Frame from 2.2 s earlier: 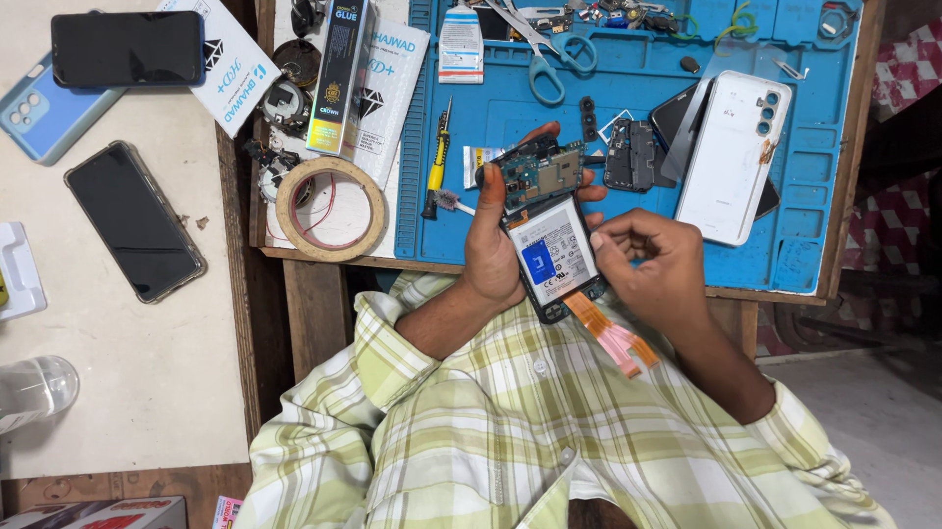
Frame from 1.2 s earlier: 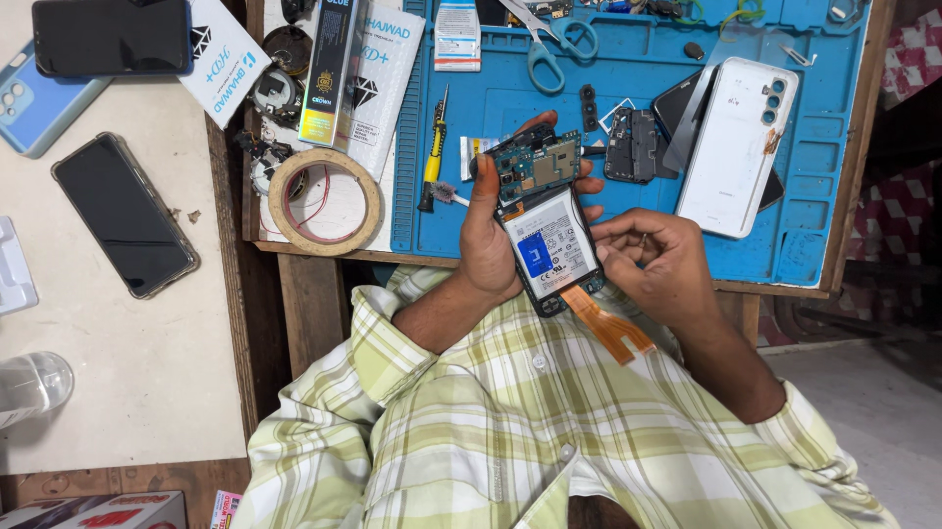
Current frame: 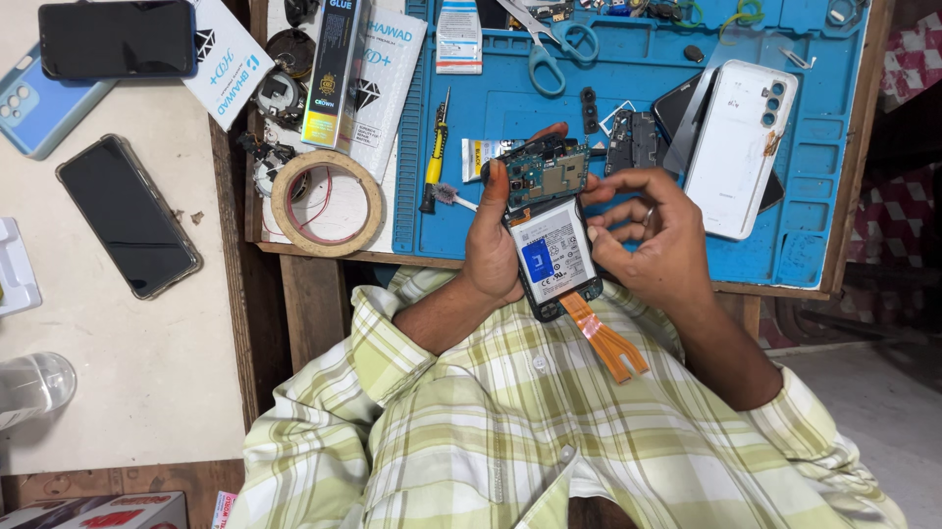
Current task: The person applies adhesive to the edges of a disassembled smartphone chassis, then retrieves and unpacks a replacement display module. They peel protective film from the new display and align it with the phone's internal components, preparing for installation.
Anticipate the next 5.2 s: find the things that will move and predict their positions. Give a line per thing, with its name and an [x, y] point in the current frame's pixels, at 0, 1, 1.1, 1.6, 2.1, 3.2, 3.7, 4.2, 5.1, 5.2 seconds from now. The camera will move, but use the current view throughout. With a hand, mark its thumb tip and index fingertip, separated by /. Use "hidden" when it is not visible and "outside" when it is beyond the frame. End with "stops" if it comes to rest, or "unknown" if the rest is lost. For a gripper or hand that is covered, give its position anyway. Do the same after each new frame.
left hand: [486, 164]/[562, 131] [495, 166]/[561, 128] [496, 166]/[560, 128] [493, 171]/[555, 130] [495, 174]/[561, 136] [489, 170]/[569, 136] [522, 182]/[574, 130] [561, 197]/[583, 130] [563, 203]/[583, 142] [561, 198]/[581, 138]
right hand: [597, 232]/[606, 190] [594, 208]/[596, 183] [597, 207]/[598, 184] [599, 213]/[598, 187] [593, 207]/[594, 192] [597, 194]/[602, 200] [604, 209]/[605, 191] stops

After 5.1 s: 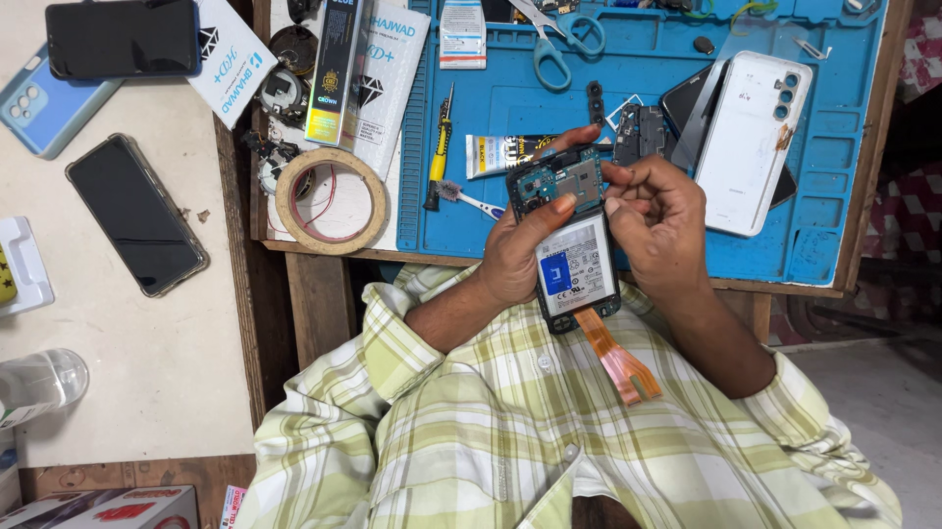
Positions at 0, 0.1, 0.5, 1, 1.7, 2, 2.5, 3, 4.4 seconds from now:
disassembled smartphone chassis with battery and orange flex cable: [567, 240] [566, 239] [565, 239] [567, 240] [568, 240] [571, 242] [569, 241] [567, 238] [591, 245]
left hand: [568, 200]/[588, 138] [566, 195]/[587, 133] [564, 194]/[587, 132] [565, 193]/[593, 129] [570, 197]/[596, 131] [578, 202]/[600, 141] [574, 195]/[599, 136] [552, 183]/[595, 128] [529, 165]/[623, 134]
right hand: [611, 202]/[613, 194] [615, 200]/[614, 197] [611, 199]/[615, 203] [615, 208]/[619, 204] [614, 204]/[624, 207] [617, 204]/[631, 209] [614, 221]/[622, 205] [615, 229]/[623, 187] [648, 169]/[637, 150]

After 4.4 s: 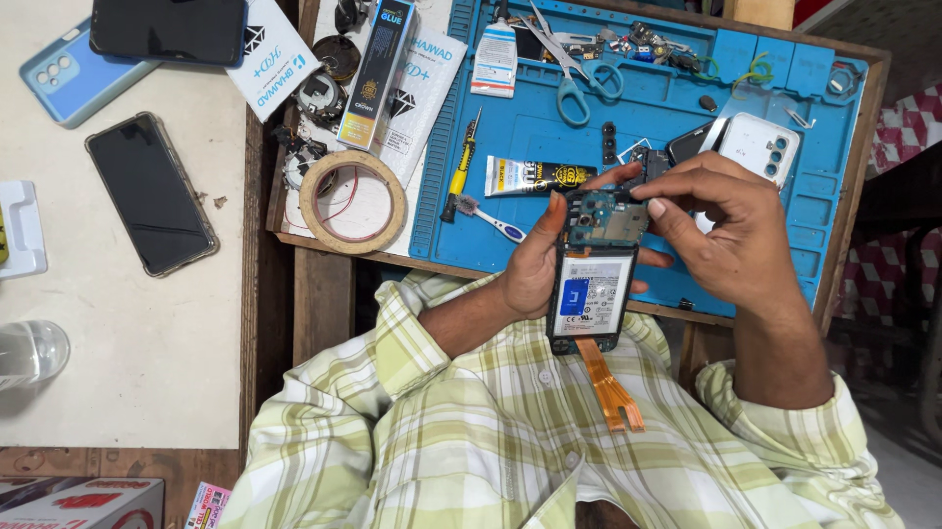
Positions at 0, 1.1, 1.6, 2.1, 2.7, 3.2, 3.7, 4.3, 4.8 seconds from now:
disassembled smartphone chassis with battery and orange flex cable: [595, 270] [595, 270] [595, 274] [593, 274] [599, 278] [596, 275] [535, 185] [551, 163] [544, 171]
left hand: [547, 190]/[631, 173] [603, 216]/[630, 163] [601, 224]/[620, 159] [601, 227]/[616, 161] [615, 233]/[618, 156] [610, 227]/[615, 152] [493, 133]/[485, 64] [500, 136]/[472, 63] [525, 127]/[546, 89]
right hand: [653, 206]/[645, 188] [631, 205]/[642, 187] [648, 202]/[650, 189] [653, 198]/[646, 187] [625, 201]/[630, 196] [627, 192]/[636, 167] [653, 229]/[632, 208] [595, 214]/[589, 188] [567, 254]/[580, 207]

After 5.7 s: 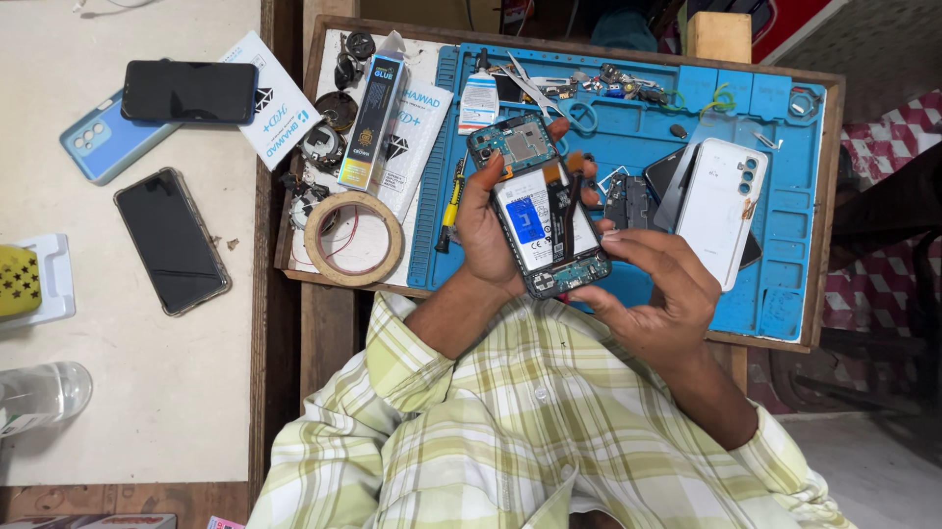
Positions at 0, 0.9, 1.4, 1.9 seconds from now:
left hand: [492, 152]/[564, 131] [519, 165]/[579, 133] [516, 162]/[579, 140] [510, 156]/[574, 136]
right hand: [569, 294]/[609, 243] [593, 283]/[600, 265] [594, 268]/[603, 249] [603, 281]/[609, 266]

